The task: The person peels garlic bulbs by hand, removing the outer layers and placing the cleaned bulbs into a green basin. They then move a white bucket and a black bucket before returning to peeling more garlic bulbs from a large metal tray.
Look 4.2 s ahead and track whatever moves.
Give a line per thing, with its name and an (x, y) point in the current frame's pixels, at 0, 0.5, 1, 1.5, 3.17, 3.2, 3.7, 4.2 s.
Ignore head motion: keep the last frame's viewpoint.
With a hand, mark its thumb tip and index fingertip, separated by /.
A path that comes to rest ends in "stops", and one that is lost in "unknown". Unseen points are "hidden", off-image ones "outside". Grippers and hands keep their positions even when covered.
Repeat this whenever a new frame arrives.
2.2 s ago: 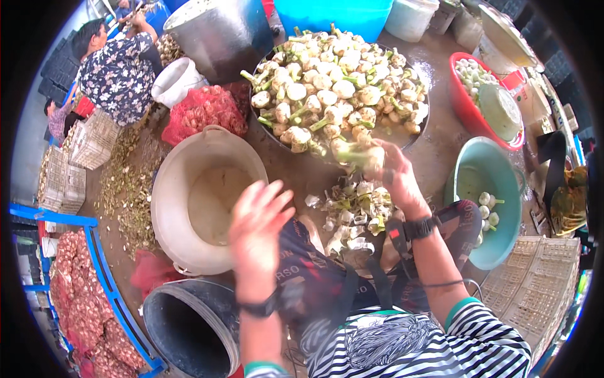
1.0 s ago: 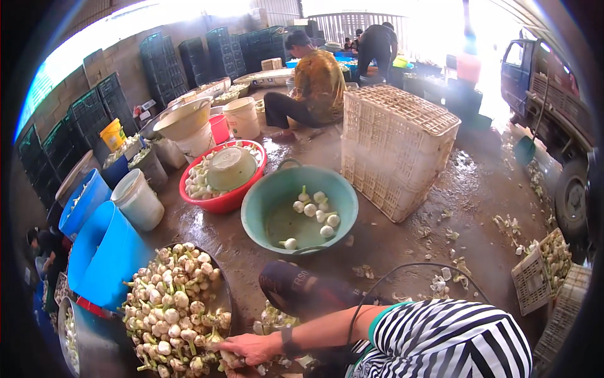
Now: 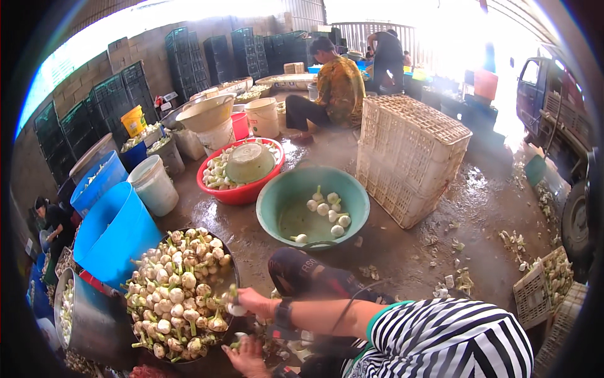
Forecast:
garlic bulb with green stem: (236, 305) (234, 331) (236, 336) (222, 321) (250, 311) (249, 312) (222, 283) (335, 228)
left hand: (230, 339)/(238, 341) (240, 333)/(247, 334) (243, 333)/(252, 336) (240, 337)/(256, 336) (251, 342)/(259, 343) (254, 341)/(263, 343) (243, 360)/(243, 355) (235, 362)/(235, 358)
right hand: (228, 299)/(227, 302) (237, 332)/(237, 329) (237, 336)/(240, 331) (227, 314)/(222, 317) (238, 281)/(225, 301) (237, 282)/(225, 303) (215, 278)/(210, 274) (312, 223)/(316, 223)

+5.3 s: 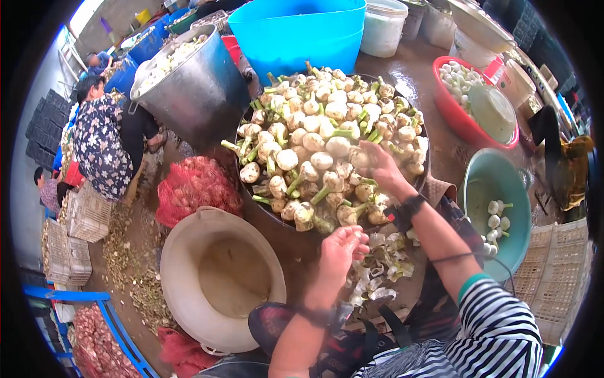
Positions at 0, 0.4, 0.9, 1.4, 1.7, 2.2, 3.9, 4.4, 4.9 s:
garlic bulb with thin pale stem: (361, 158) (359, 225) (362, 247) (364, 235) (372, 246) (373, 258) (361, 256) (333, 247) (362, 256)
left hand: (358, 231)/(361, 223) (353, 235)/(342, 218) (353, 249)/(350, 228) (352, 253)/(344, 230) (355, 253)/(354, 235) (364, 263)/(363, 249) (363, 264)/(363, 245) (317, 257)/(335, 232) (344, 237)/(358, 235)
right hand: (367, 165)/(366, 141) (374, 215)/(357, 205) (364, 258)/(366, 216) (375, 249)/(371, 218) (393, 249)/(376, 220) (382, 261)/(369, 235) (384, 250)/(375, 237) (372, 269)/(367, 260) (372, 274)/(356, 238)

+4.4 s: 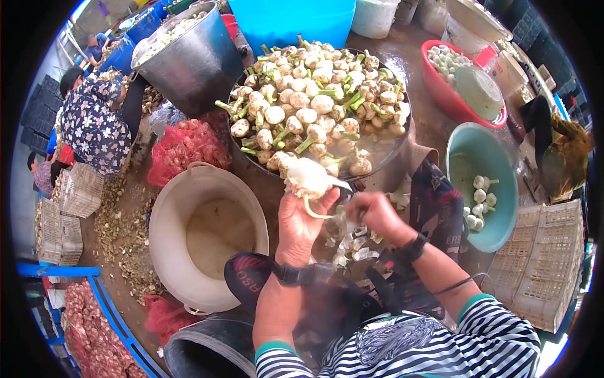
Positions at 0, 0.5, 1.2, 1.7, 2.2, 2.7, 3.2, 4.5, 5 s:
garlic bulb with thin pale stem: (307, 178) (337, 192) (347, 186) (369, 182) (356, 189) (358, 193) (374, 191) (231, 246) (231, 246)
left hand: (291, 184)/(309, 165) (319, 175)/(334, 178) (331, 196)/(334, 203) (344, 195)/(349, 190) (343, 196)/(342, 177) (345, 198)/(349, 189) (343, 199)/(341, 175) (328, 192)/(332, 196) (353, 188)/(354, 182)
right hand: (349, 215)/(344, 206) (346, 210)/(330, 173) (351, 203)/(350, 165) (377, 193)/(362, 162) (360, 201)/(354, 165) (370, 199)/(354, 172) (383, 211)/(372, 168) (310, 187)/(291, 166) (355, 132)/(352, 116)

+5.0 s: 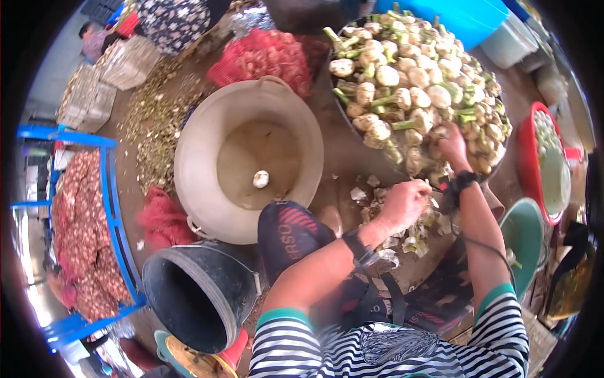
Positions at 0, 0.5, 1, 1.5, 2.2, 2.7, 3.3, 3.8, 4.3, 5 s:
garlic bulb with green stem: (439, 138) (428, 162) (424, 168) (439, 163) (423, 161) (447, 181) (433, 210) (473, 215) (264, 185) hidden
left hand: (423, 195)/(426, 191) (418, 151)/(419, 142) (407, 148)/(402, 137) (421, 146)/(419, 137) (400, 155)/(401, 150) (406, 190)/(409, 190) (419, 204)/(420, 211) (409, 213)/(405, 217) (257, 173)/(269, 162) (182, 176)/(184, 167)
right hand: (443, 139)/(447, 122) (423, 168)/(432, 147) (428, 175)/(420, 152) (438, 171)/(438, 141) (448, 175)/(439, 144) (440, 177)/(445, 160) (444, 195)/(429, 188) (488, 195)/(473, 182) (472, 202)/(449, 175) (406, 204)/(402, 195)

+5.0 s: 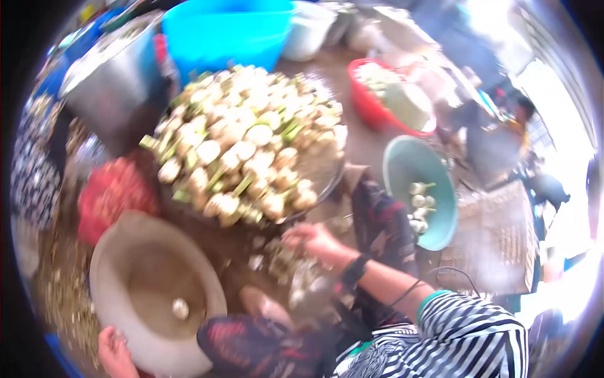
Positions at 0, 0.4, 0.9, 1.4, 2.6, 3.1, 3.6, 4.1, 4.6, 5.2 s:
garlic bulb with thin pale stem: (179, 308) (160, 316) (129, 328) hidden hidden hidden hidden hidden hidden hidden
garlic bulb with thick green stem: (304, 198) (304, 198) (304, 198) (304, 198) (306, 225) (309, 211) (315, 221) (333, 222) (317, 223) (327, 228)
left hand: (123, 336)/(118, 327) (184, 292)/(173, 291) (119, 319)/(118, 313) outside (291, 224)/(284, 206) (283, 222)/(282, 208) (296, 221)/(300, 219) (310, 230)/(307, 219) (311, 227)/(303, 216) (309, 231)/(307, 231)
right hand: (301, 238)/(293, 233) (303, 268)/(301, 255) (298, 249)/(287, 237) (319, 176)/(316, 172) (308, 245)/(310, 202) (325, 221)/(310, 189) (317, 233)/(309, 200) (362, 230)/(333, 192) (327, 236)/(323, 200) (337, 223)/(319, 209)

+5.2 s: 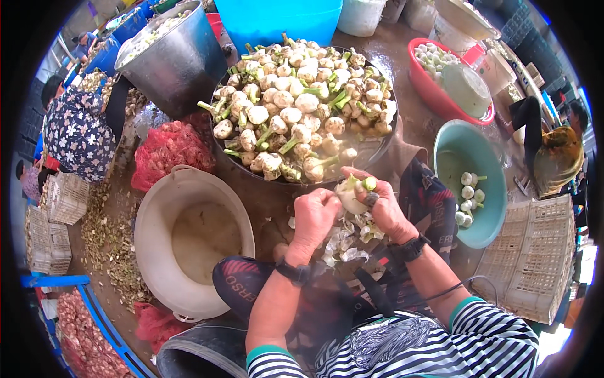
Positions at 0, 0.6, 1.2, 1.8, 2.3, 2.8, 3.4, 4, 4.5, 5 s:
garlic bulb with thick green stem: (353, 196) (354, 197) (375, 186) hidden hidden hidden hidden hidden hidden hidden
garlic bulb with long green stem: (314, 169) (314, 169) (314, 169) (314, 169) (301, 167) (340, 166) (343, 195) (343, 201) (358, 197) (359, 207)
left hand: (334, 195)/(334, 196) (338, 188)/(338, 189) (325, 206)/(323, 201) (338, 207)/(333, 213) (334, 200)/(336, 193) (324, 181)/(324, 175) (320, 194)/(315, 180) (319, 199)/(324, 192) (346, 196)/(342, 189) (345, 207)/(343, 214)
right hand: (355, 186)/(343, 174) (353, 184)/(339, 176) (396, 164)/(380, 163) (446, 152)/(440, 146) (313, 177)/(298, 159) (348, 179)/(346, 144) (335, 214)/(349, 175) (346, 186)/(343, 174) (370, 176)/(352, 173) (354, 191)/(342, 189)

